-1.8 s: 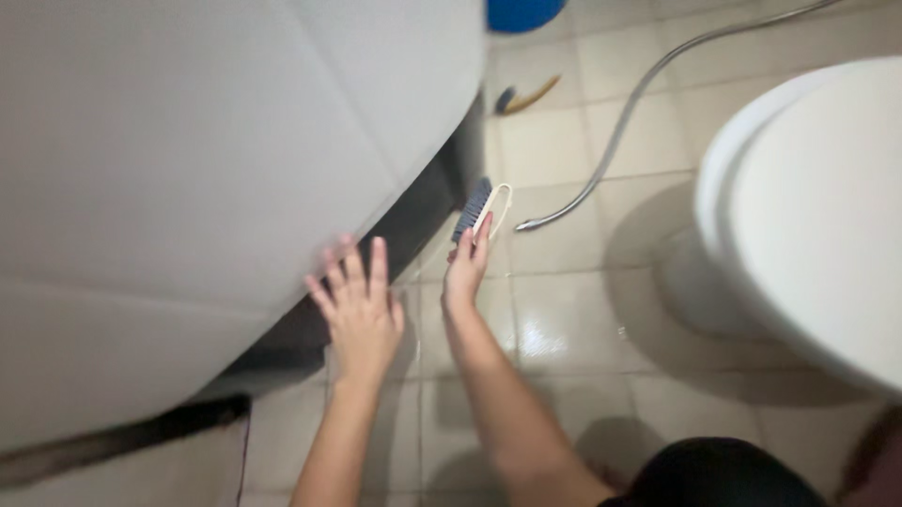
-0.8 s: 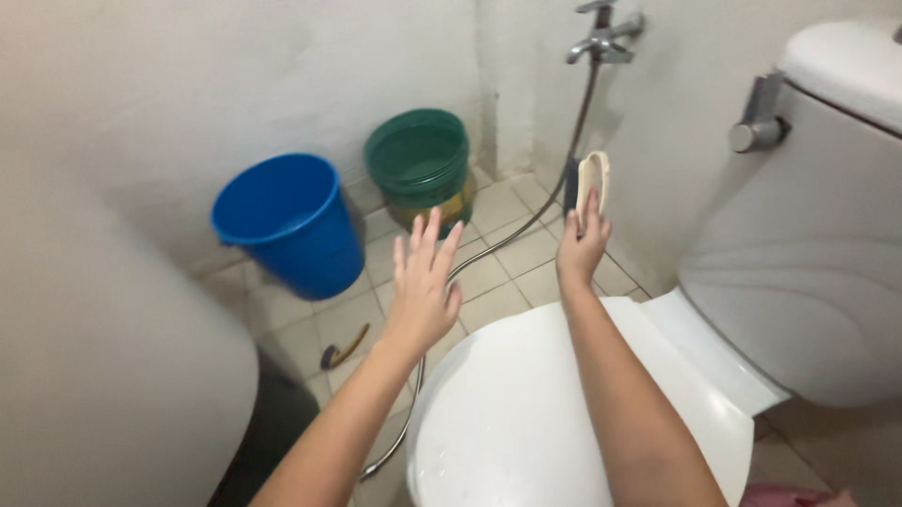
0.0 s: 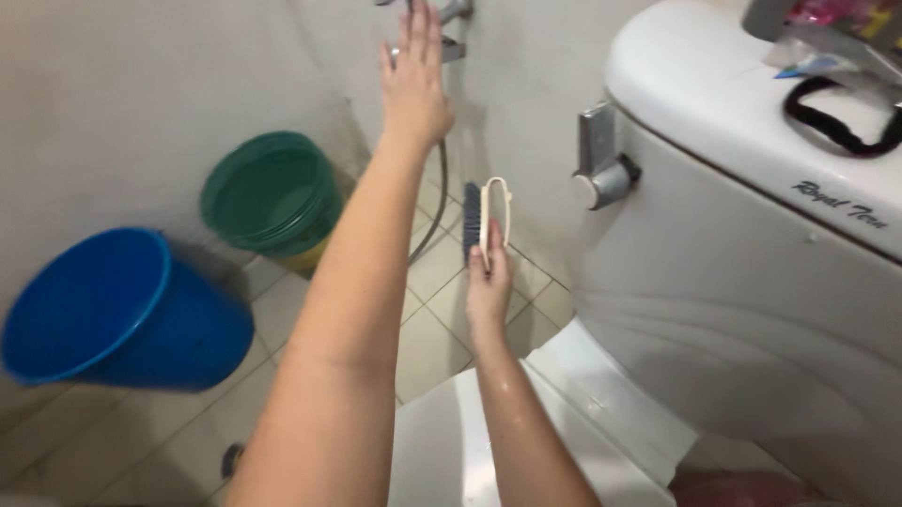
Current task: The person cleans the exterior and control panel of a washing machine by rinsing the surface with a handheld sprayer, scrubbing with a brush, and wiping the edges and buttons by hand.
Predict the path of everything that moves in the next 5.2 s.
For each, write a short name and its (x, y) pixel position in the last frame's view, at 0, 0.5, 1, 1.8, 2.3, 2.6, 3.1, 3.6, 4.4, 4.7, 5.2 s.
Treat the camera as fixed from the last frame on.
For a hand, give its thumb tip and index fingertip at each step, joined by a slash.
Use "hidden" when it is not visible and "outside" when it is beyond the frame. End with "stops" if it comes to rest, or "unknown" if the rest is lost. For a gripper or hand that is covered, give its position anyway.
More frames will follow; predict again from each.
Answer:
cream scrub brush with gray bristles: (486, 220) (482, 215) (482, 215) (465, 215) (298, 377) outside outside outside outside outside outside
chrome faucet lever: (451, 51) (451, 51) (480, 80) hidden hidden hidden hidden hidden hidden hidden hidden
left hand: (434, 100)/(431, 26) (439, 123)/(406, 74) (463, 107)/(461, 94) (437, 184)/(402, 178) (323, 394)/(298, 349) outside/(178, 501) outside outside outside outside outside
right hand: (476, 248)/(494, 223) (469, 240)/(487, 217) (472, 238)/(486, 218) (464, 250)/(475, 221) (323, 434)/(302, 403) outside outside outside outside outside outside

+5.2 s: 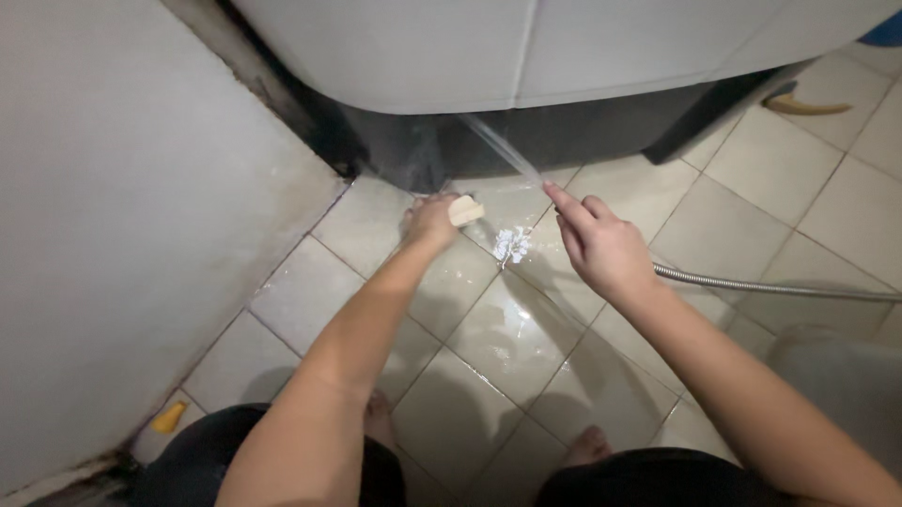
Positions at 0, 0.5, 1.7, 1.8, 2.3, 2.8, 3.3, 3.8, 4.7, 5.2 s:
cream scrub brush with gray bristles: (462, 213) (427, 208) (356, 154) (388, 163) (440, 164) (457, 182) (453, 173) (598, 159) (786, 116) (769, 115)
metal sprayer hose: (561, 201) (553, 200) (489, 204) (497, 213) (545, 209) (571, 200) (583, 207) (758, 184) outside outside
left hand: (461, 222)/(459, 198) (435, 221)/(417, 205) (338, 131)/(336, 144) (372, 151)/(378, 162) (435, 160)/(451, 162) (448, 179)/(451, 177) (440, 171)/(450, 169) (586, 152)/(606, 155) (762, 121)/(819, 87) (772, 142)/(788, 123)
right hand: (561, 221)/(547, 185) (563, 214)/(552, 182) (511, 227)/(494, 191) (511, 235)/(492, 203) (549, 237)/(535, 206) (567, 238)/(554, 206) (567, 245)/(550, 211) (694, 223)/(694, 191) (801, 211)/(815, 170) (851, 208)/(849, 174)

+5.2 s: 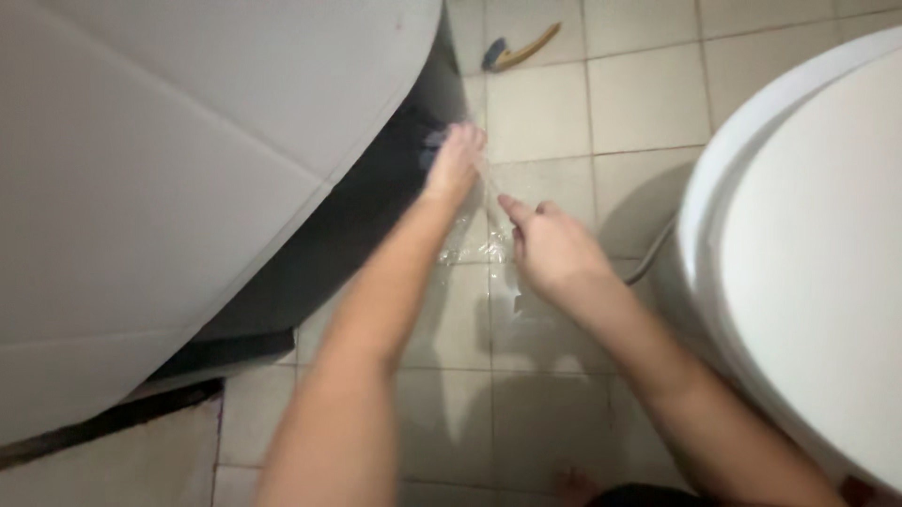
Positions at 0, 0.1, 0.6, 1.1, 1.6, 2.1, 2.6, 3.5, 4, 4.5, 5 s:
cream scrub brush with gray bristles: (451, 141) (447, 104) (454, 100) (433, 80) (450, 51) outside outside outside (455, 103) (449, 3) (450, 149)
metal sprayer hose: (516, 214) (518, 204) (513, 159) (575, 88) outside outside outside outside outside outside outside
left hand: (471, 159)/(470, 135) (460, 126)/(460, 105) (460, 125)/(460, 111) (452, 111)/(446, 94) (469, 87)/(467, 72) outside outside outside (473, 117)/(469, 110) (462, 31)/(459, 22) (460, 163)/(463, 145)
right hand: (521, 229)/(503, 196) (523, 222)/(508, 189) (514, 188)/(503, 142) (565, 92)/(549, 68) outside outside outside outside outside outside outside

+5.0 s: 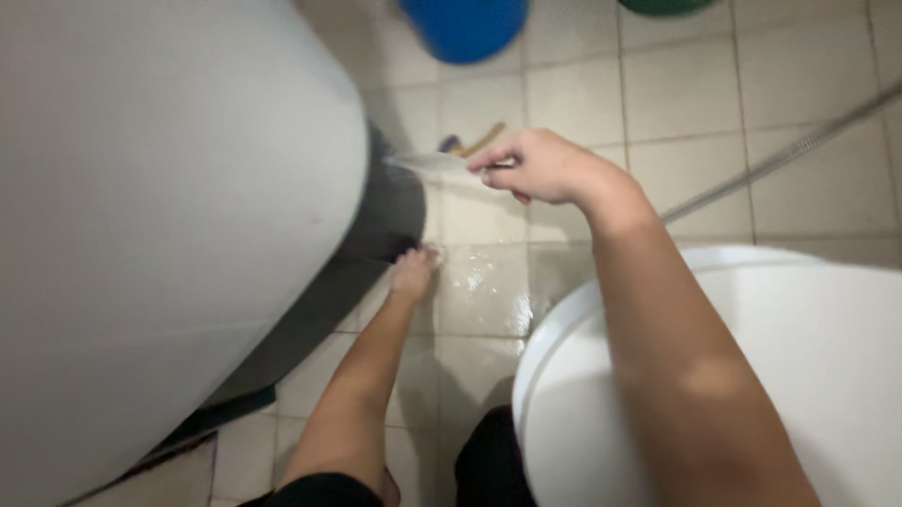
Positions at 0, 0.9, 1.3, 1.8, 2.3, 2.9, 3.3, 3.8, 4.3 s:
cream scrub brush with gray bristles: (420, 256) (462, 261) stops
metal sprayer hose: (493, 166) (461, 234) (486, 223) (480, 237) (561, 224) (760, 79) outside outside outside
left hand: (431, 266)/(436, 247) (377, 220)/(389, 171) (364, 122)/(337, 34) (377, 249)/(390, 203) (390, 226)/(397, 179) outside outside outside outside
right hand: (488, 181)/(472, 167) (451, 241)/(432, 208) (476, 232)/(456, 197) (479, 246)/(452, 224) (555, 238)/(532, 211) (763, 86)/(766, 43) (901, 55)/outside outside outside

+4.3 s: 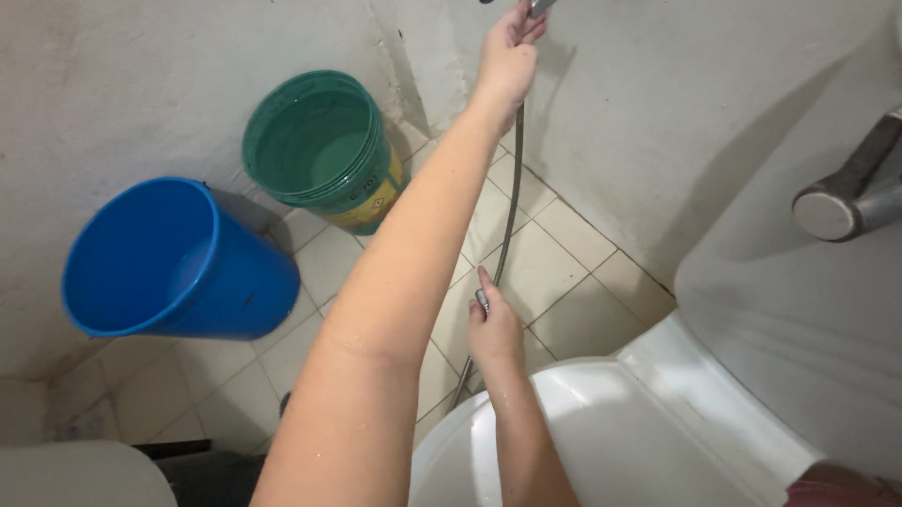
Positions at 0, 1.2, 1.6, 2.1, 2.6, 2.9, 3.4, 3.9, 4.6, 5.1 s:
metal sprayer hose: (482, 299) (483, 294) (480, 297) (394, 346) outside outside outside outside outside outside
left hand: (526, 57)/outside (558, 61)/(565, 23) (555, 73)/(558, 20) outside/(224, 456) outside outside outside outside unknown
right hand: (475, 304)/(483, 269) (476, 295)/(478, 261) (471, 298)/(472, 263) (394, 347)/(376, 327) outside outside outside outside outside outside

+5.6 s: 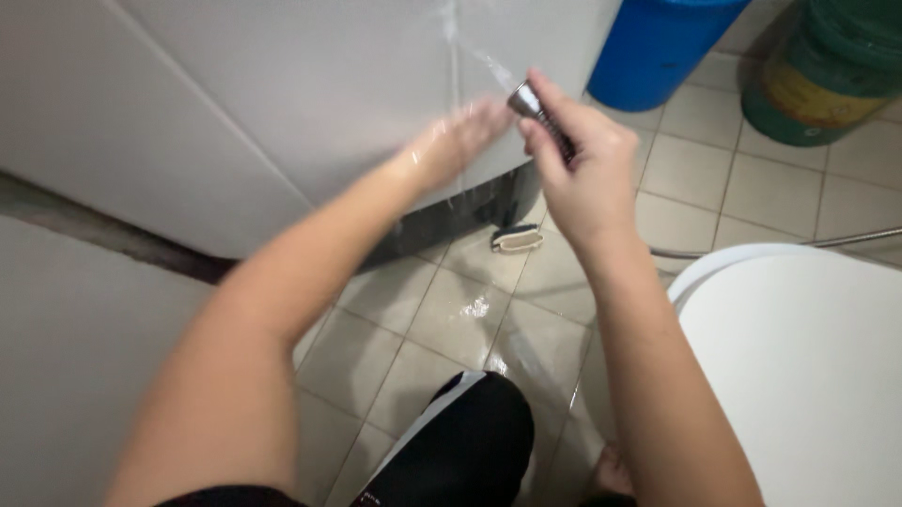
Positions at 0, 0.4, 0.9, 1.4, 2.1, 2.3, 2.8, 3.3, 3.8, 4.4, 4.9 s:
metal sprayer hose: (530, 106) (443, 147) (335, 153) (296, 207) (334, 281) (368, 256) (384, 268) (362, 273) (513, 209) (563, 205) (565, 190)
left hand: (466, 148)/(506, 121) (410, 89)/(425, 5) (310, 179)/(323, 150) (161, 133)/(101, 125) (274, 249)/(301, 231) (273, 246)/(288, 226) (312, 236)/(327, 218) (275, 241)/(300, 217) (430, 187)/(462, 165) (495, 186)/(505, 191) (509, 226)/(511, 238)
right hand: (528, 124)/(534, 72) (457, 165)/(448, 105) (363, 177)/(337, 153) (328, 228)/(285, 210) (348, 296)/(324, 283) (384, 273)/(362, 257) (401, 289)/(373, 266) (390, 302)/(353, 276) (524, 231)/(508, 199) (573, 223)/(560, 189) (569, 205)/(556, 168)

